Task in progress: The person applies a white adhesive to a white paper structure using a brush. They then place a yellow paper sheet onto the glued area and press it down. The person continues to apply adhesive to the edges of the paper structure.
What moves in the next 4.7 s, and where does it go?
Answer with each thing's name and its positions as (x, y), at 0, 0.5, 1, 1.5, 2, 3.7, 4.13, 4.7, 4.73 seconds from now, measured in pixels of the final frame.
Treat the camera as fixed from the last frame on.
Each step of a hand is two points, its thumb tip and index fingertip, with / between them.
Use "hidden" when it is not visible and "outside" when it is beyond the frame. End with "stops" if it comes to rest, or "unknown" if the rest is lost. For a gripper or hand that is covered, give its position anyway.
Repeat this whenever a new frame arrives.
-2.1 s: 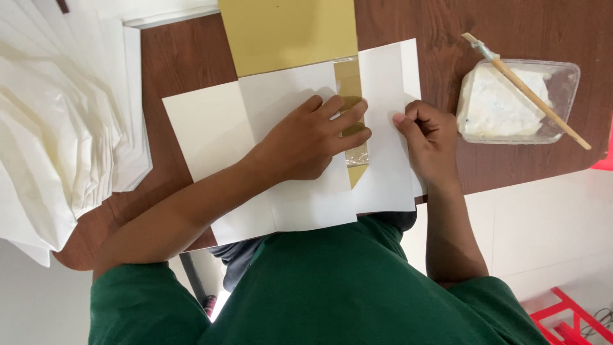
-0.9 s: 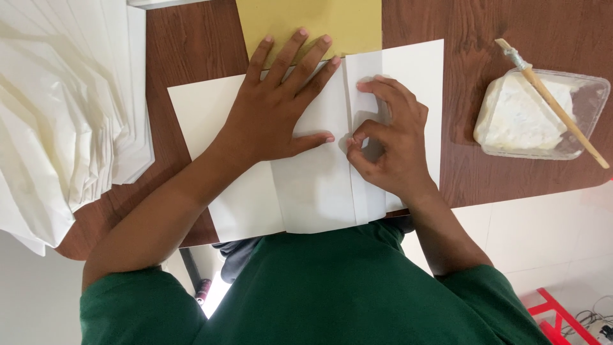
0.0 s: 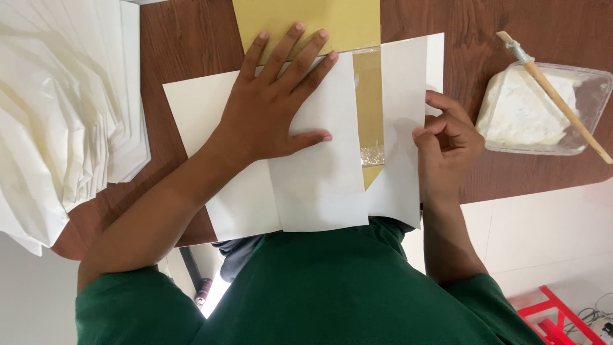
white folded paper sheet: (335, 144) (337, 144) (344, 144) (338, 141) (323, 141) (332, 147) (331, 145) stops
left hand: (340, 135)/(335, 54) (339, 137)/(338, 57) (341, 135)/(339, 59) (338, 118)/(331, 62) (335, 111)/(322, 69) unknown
right hand: (420, 129)/(418, 140) (418, 103)/(436, 93) (419, 78)/(424, 94) (390, 110)/(398, 122) (353, 115)/(363, 117) (370, 231)/(385, 204) (371, 213)/(366, 212) (400, 145)/(398, 122) (394, 136)/(397, 105)

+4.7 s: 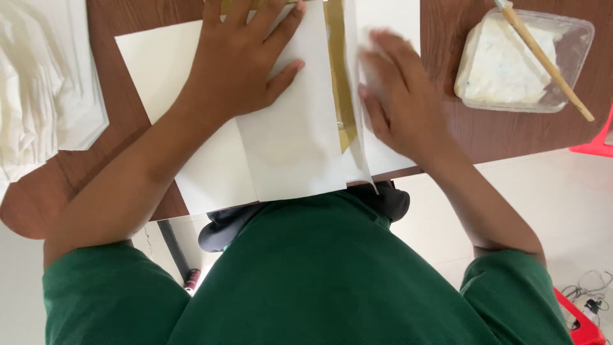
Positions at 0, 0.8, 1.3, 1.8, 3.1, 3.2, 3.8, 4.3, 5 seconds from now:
white folded paper sheet: (299, 101) (293, 108) (299, 113) (298, 107) (291, 111) (292, 110) (287, 125) (284, 119) (309, 114)
left hand: (301, 56)/(297, 7) (304, 59)/(311, 15) unknown
right hand: (369, 89)/(371, 55) (316, 98)/(340, 19) (325, 204)/(309, 159) (343, 110)/(339, 66) (321, 115)/(323, 51) (324, 143)/(318, 90) (292, 200)/(285, 168) (315, 171)/(314, 147) (446, 150)/(437, 132)

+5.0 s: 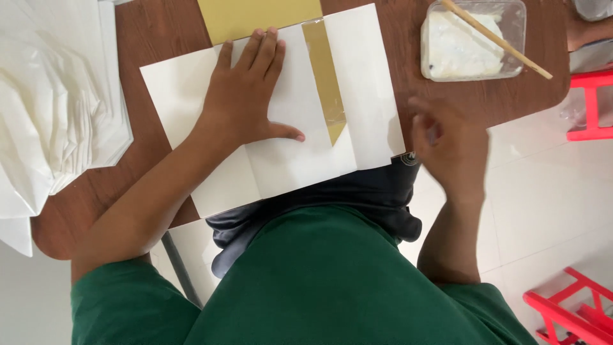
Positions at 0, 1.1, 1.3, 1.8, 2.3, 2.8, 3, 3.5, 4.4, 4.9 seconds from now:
white folded paper sheet: (302, 110) (301, 94) (301, 94) (301, 94) (301, 94) (301, 94) (301, 94) (301, 94) (308, 109) (301, 106)
wooden-handled glue brush: (493, 36) outside (605, 88) (523, 123) (538, 136) (552, 137) (573, 126) (593, 114) outside outside
clear plastic tub of white glue: (472, 39) (472, 39) (478, 41) (483, 36) (478, 42) (474, 44) (468, 48) (459, 49) (483, 46) (483, 46)
left hand: (302, 139)/(279, 41) (441, 89)/outside (439, 95)/outside (468, 84)/(453, 4) (468, 84)/(451, 8) (472, 84)/(450, 5) (460, 91)/(448, 6) (453, 95)/outside (301, 100)/(276, 51) (309, 113)/(280, 46)
right hand: (424, 117)/(412, 103) (583, 75)/outside (602, 84)/(584, 82) (495, 92)/(482, 88) (511, 107)/(497, 105) (522, 107)/(504, 103) (561, 105)/(548, 101) (586, 102)/(570, 98) outside outside/(362, 9)

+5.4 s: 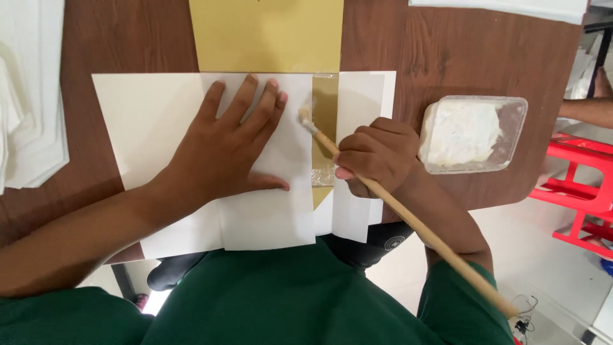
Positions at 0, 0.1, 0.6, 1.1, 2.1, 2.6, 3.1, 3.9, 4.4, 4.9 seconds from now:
wooden-handled glue brush: (407, 216) (420, 209) (448, 132) (407, 198) (404, 184) (417, 90) (403, 200) (429, 131) (406, 210) (413, 201)
right hand: (340, 169)/(346, 159) (344, 166)/(344, 160) (367, 114)/(358, 113) (341, 158)/(346, 157) (349, 137)/(351, 136) (375, 105)/(364, 117) (346, 146)/(350, 139) (352, 122)/(357, 138) (335, 168)/(344, 162) (346, 154)/(342, 151)

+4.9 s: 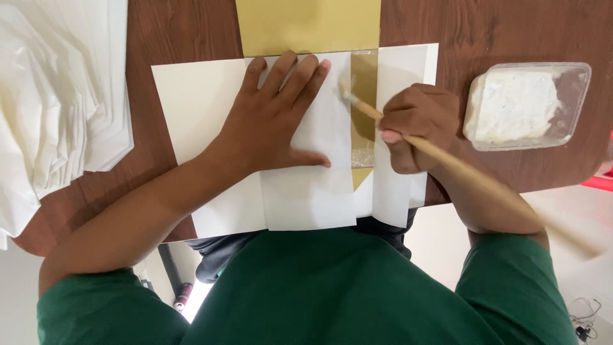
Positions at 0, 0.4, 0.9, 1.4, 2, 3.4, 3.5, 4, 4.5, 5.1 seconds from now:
wooden-handled glue brush: (465, 170) (471, 149) (476, 151) (477, 82) (466, 200) (484, 139) (526, 110) outside outside outside
clear plastic tub of white glue: (526, 106) (526, 106) (526, 106) (526, 106) (526, 106) (526, 106) (526, 106) (526, 106) (526, 106) (518, 95)
left hand: (331, 168)/(321, 64) (338, 162)/(322, 62) (335, 164)/(325, 61) (331, 173)/(322, 61) (330, 180)/(318, 72) (333, 182)/(317, 75) (333, 182)/(316, 74) (367, 161)/(351, 63) (490, 170)/(539, 59) (480, 145)/(502, 77)
right hand: (390, 125)/(385, 124) (392, 111)/(387, 113) (392, 115)/(384, 116) (390, 119)/(391, 132) (394, 141)/(390, 133) (394, 126)/(381, 127) (420, 113)/(397, 121) outside outside outside

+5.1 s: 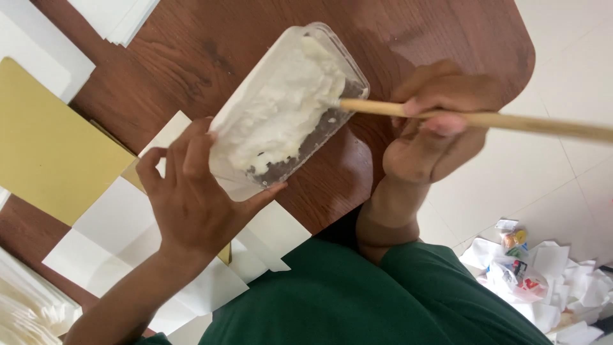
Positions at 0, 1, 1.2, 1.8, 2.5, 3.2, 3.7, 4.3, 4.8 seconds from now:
white folded paper sheet: (158, 235) (158, 235) (158, 235) (158, 235) (158, 235) (172, 250) (162, 254) (159, 257) (172, 250)
wooden-handled glue brush: (484, 120) (474, 107) (479, 115) (471, 119) (443, 82) (289, 178) (263, 337) (211, 252) (252, 338)
clear plastic tub of white glue: (287, 107) (285, 102) (293, 107) (293, 106) (273, 118) stops
left hand: (290, 178)/(212, 139) (289, 176)/(216, 136) (293, 175)/(222, 141) (294, 179)/(220, 131) (259, 228)/(170, 157) (186, 274)/(138, 240) (188, 289)/(126, 222) (185, 293)/(125, 224) (197, 282)/(133, 218)
right hand: (453, 122)/(416, 103) (431, 106)/(396, 91) (460, 119)/(424, 106) (464, 119)/(433, 100) (479, 78)/(453, 66) (315, 194)/(302, 168) (221, 313)/(239, 277) (172, 261)/(217, 240) (210, 316)/(232, 279)

